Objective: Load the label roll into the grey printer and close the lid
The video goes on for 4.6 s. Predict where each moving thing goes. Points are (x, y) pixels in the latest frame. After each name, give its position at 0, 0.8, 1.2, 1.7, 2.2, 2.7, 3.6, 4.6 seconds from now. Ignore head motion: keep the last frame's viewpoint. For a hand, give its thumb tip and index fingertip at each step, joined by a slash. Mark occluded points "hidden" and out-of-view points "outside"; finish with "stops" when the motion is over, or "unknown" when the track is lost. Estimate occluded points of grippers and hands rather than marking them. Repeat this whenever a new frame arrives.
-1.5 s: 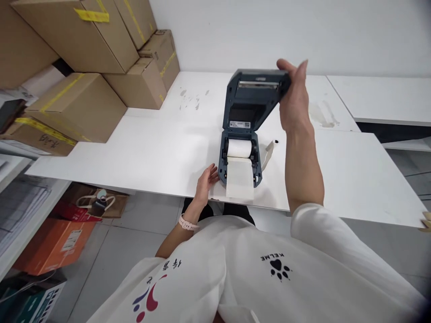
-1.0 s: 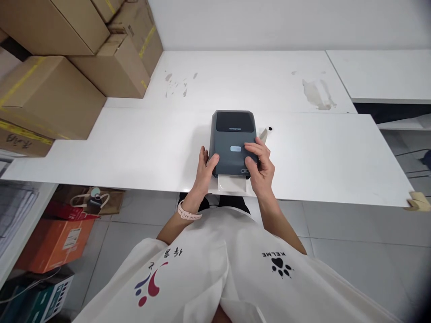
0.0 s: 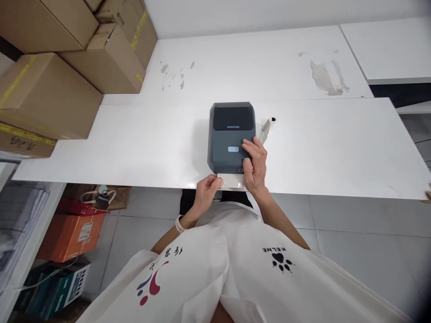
grey label printer: (232, 138) (231, 140) (232, 131) (230, 127) stops
wide white label roll: (230, 133) (230, 133) (230, 133) (230, 133) (226, 133) (288, 85) (260, 99) (260, 99)
narrow white label roll: (271, 121) (271, 121) (271, 121) (271, 121) (271, 121) (269, 123) (264, 127) (226, 139)
left hand: (222, 176)/(220, 186) (209, 164)/(205, 148) (200, 145)/(204, 130) (213, 140)/(210, 129) (211, 140)/(211, 130) (212, 140)/(210, 130) (212, 140)/(212, 130) (217, 138)/(210, 126)
right hand: (247, 160)/(242, 145) (244, 167)/(253, 146) (260, 153)/(268, 117) (255, 26)/outside (220, 143)/(213, 115) (281, 97)/(293, 45) (267, 130)/(262, 120) (222, 186)/(218, 160)

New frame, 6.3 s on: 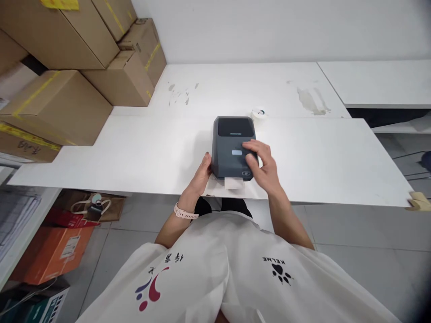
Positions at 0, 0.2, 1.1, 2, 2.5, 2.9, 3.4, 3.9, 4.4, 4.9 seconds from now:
grey label printer: (234, 148) (234, 147) (233, 150) (233, 137) stops
wide white label roll: (258, 116) (258, 116) (258, 116) (258, 116) (258, 116) (258, 116) (258, 116) (260, 114) (233, 133) (231, 143)
narrow white label roll: hidden hidden hidden (230, 147) (230, 147) (234, 147) (268, 133) (268, 138) stops
right hand: (254, 152)/(241, 144) (248, 160)/(237, 152) (249, 164)/(236, 156) (272, 69)/(274, 36) (233, 117)/(226, 119) (238, 150)/(226, 146) (268, 139)/(263, 134) (256, 120)/(255, 114) (236, 144)/(231, 128) (228, 154)/(222, 142)

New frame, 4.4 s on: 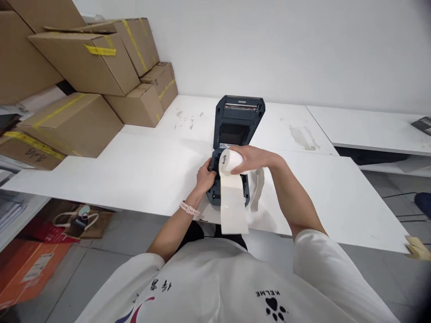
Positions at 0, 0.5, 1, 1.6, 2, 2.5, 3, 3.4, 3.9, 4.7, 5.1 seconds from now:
grey label printer: (230, 161) (231, 162) (230, 161) (230, 161) (230, 162) (229, 164) (231, 175) stops
wide white label roll: (230, 161) (228, 170) stops
left hand: (215, 174)/(215, 157) (215, 174)/(216, 157) (219, 171)/(214, 156) (219, 171)/(214, 155) (220, 179)/(215, 166) (219, 188)/(212, 173) (219, 180)/(208, 167) (223, 186)/(216, 175) unknown
right hand: (233, 172)/(229, 156) (225, 180)/(220, 167) (217, 207)/(216, 192) (204, 203)/(213, 189) (208, 214)/(212, 193) (283, 89)/(260, 88) (241, 187)/(248, 169) (241, 190)/(258, 169) (240, 188)/(253, 169) (228, 192)/(229, 186) (228, 195)/(229, 185)

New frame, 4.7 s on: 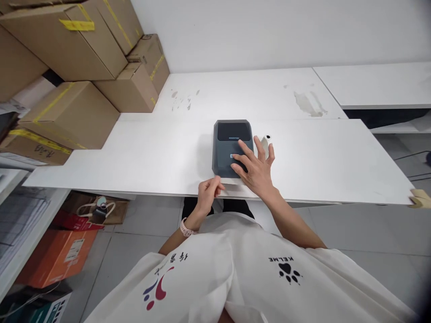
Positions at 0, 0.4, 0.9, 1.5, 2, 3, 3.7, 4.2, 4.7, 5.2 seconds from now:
grey label printer: (232, 148) (233, 150) (235, 147) (233, 138) stops
wide white label roll: (232, 144) (232, 144) (232, 144) (232, 144) (231, 145) (261, 119) stops
narrow white label roll: (267, 139) (267, 139) (267, 139) (267, 139) (267, 139) (267, 139) (227, 139) (227, 146) stops
left hand: (220, 176)/(223, 190) (205, 166)/(211, 179) (211, 165)/(211, 150) (216, 150)/(212, 137) (216, 151)/(215, 142) (216, 151)/(215, 142) (216, 150)/(216, 141) (220, 149)/(216, 141) (225, 148)/(217, 139) (226, 148)/(217, 139)
right hand: (233, 165)/(233, 159) (233, 167)/(233, 158) (254, 168)/(256, 150) (246, 75)/(265, 38) (229, 153)/(218, 130) (262, 126)/(266, 107) (232, 142)/(225, 138) (233, 160)/(228, 156) (231, 168)/(227, 163) (236, 172)/(230, 167)

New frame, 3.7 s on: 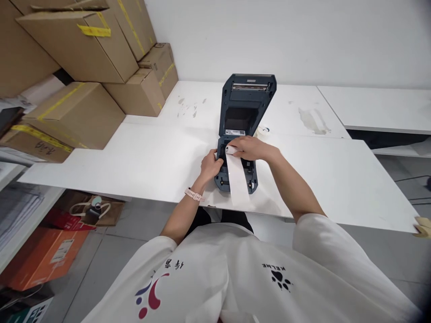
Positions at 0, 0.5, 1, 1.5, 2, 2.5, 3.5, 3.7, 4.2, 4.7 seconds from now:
grey label printer: (238, 150) (236, 149) (237, 149) (236, 149) (236, 149) (237, 150) (237, 151) (235, 158) (238, 162) (238, 163)
narrow white label roll: (231, 150) (231, 157) (234, 159) stops
left hand: (220, 160)/(219, 151) (224, 160)/(220, 150) (229, 159)/(221, 148) stops
right hand: (236, 154)/(229, 149) (236, 173)/(231, 168) (234, 181)/(230, 175) (238, 185)/(232, 179) (233, 187)/(231, 179) (233, 187)/(232, 180) (297, 62)/(261, 71) (275, 133)/(255, 136) (251, 172)/(241, 166) (250, 173)/(241, 168)

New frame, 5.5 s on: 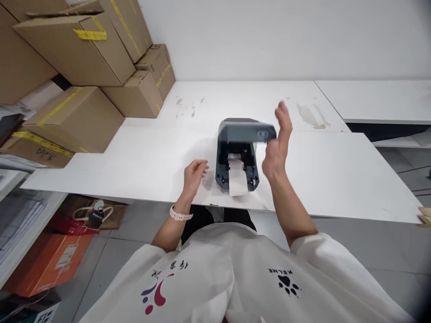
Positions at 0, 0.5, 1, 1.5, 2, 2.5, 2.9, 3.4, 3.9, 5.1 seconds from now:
grey label printer: (238, 155) (237, 149) (237, 147) (236, 148) (236, 149) (238, 148) (236, 147) (236, 147) (236, 147) (239, 157)
wide white label roll: (263, 129) (263, 129) (263, 129) (263, 129) (273, 132) (233, 148) (235, 153) (235, 153) (236, 153) hidden
narrow white label roll: (234, 157) (234, 157) (238, 156) (273, 149) stops
left hand: (207, 163)/(208, 164) (226, 159)/(220, 139) (222, 161)/(217, 138) (222, 160)/(215, 140) (222, 161)/(215, 141) (222, 161)/(215, 140) (222, 160)/(216, 140) (225, 157)/(221, 142) (225, 157)/(220, 143) (226, 161)/(214, 149)
right hand: (270, 143)/(270, 110) (248, 110)/(242, 104) (241, 163)/(232, 156) (271, 153)/(270, 144) (264, 129)/(262, 127) (234, 159)/(229, 146) (233, 163)/(226, 152) (224, 195)/(222, 178) (219, 199)/(219, 177) (255, 173)/(244, 156)

